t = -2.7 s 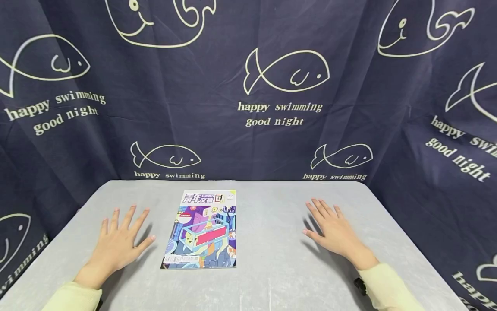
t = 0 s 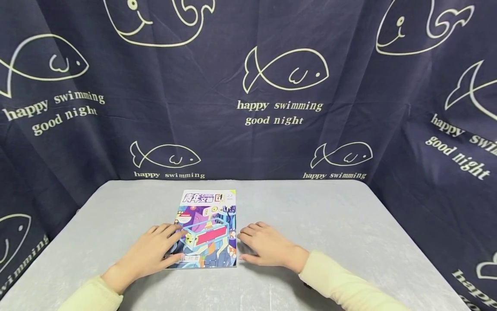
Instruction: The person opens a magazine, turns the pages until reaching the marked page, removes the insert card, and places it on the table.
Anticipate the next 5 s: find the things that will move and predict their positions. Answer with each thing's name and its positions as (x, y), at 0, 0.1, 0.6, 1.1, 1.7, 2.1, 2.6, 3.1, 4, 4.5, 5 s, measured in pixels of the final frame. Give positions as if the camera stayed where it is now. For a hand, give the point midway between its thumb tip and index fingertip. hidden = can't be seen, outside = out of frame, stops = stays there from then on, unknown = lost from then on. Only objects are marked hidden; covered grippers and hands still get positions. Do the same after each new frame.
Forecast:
left hand: (189, 245) (191, 246) (194, 251) (196, 257) stops
right hand: (243, 248) (241, 249) (235, 254) (235, 258) (237, 260) (238, 260) (238, 258) (237, 262) (236, 254) (235, 249) (235, 247)

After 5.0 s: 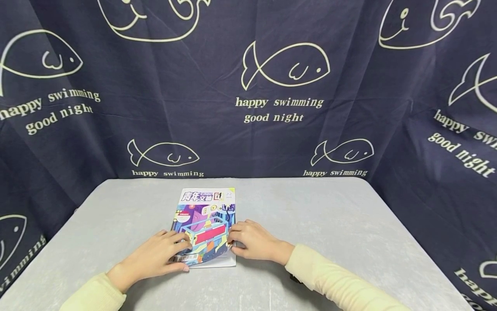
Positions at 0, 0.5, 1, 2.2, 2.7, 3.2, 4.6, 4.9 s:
colorful magazine: (203, 227) (203, 227) (203, 227) (203, 227) (203, 227) (202, 227) (195, 227) (192, 226)
left hand: (194, 260) (194, 260) (194, 258) (192, 248) (188, 238) (181, 231) (172, 233) (171, 235)
right hand: (234, 247) (233, 256) (234, 251) (230, 230) (231, 233) (231, 243) (230, 255) (231, 256)

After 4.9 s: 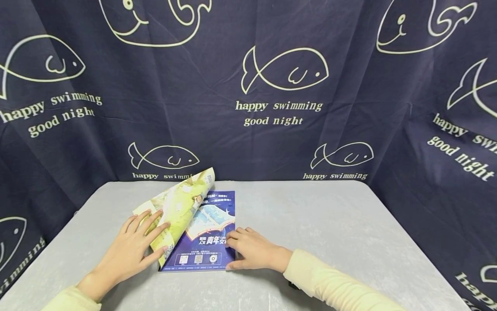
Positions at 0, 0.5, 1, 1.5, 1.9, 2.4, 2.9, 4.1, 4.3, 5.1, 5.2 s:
colorful magazine: (191, 229) (187, 229) (181, 229) (174, 229) stops
left hand: (170, 237) (164, 237) (166, 238) (165, 243) (164, 246) (168, 250) (173, 252) (180, 258) stops
right hand: (230, 259) (230, 261) (231, 261) (231, 261) (232, 262) (232, 263) (232, 264) (233, 258) (232, 255) (226, 245) (226, 244)

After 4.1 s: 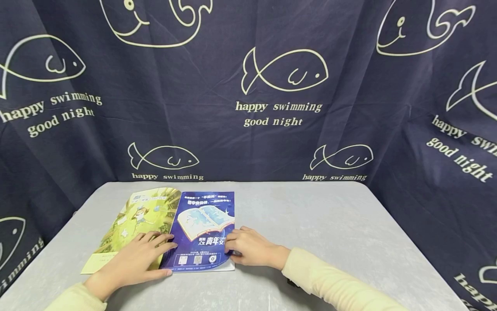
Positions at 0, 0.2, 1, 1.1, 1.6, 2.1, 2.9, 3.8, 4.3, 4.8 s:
left hand: (179, 258) (180, 259) (182, 260) (183, 260) (183, 258) (182, 256) (179, 251) (173, 238) (176, 239) (177, 242)
right hand: (233, 258) (231, 256) (226, 245) (225, 244) (225, 242) (227, 237) (231, 238) (231, 255) (231, 260) (231, 262)

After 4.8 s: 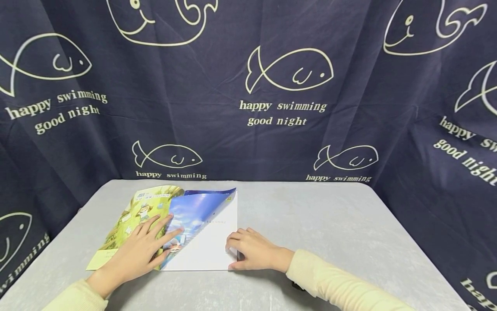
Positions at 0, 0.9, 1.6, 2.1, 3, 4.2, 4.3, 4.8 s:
left hand: (180, 241) (180, 243) (178, 242) (178, 244) (175, 246) (176, 253) (177, 254) (178, 257)
right hand: (233, 261) (233, 264) (233, 263) (236, 261) (236, 253) (231, 243) (230, 242) (229, 239)

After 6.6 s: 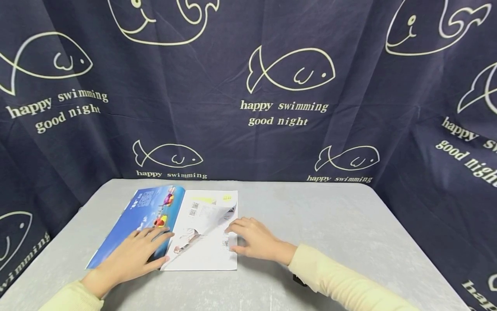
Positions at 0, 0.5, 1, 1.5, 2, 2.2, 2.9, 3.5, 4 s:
right hand: (232, 242) (232, 252) (231, 258) (232, 262) (233, 265) (233, 265) (232, 264) (235, 261) (235, 259)

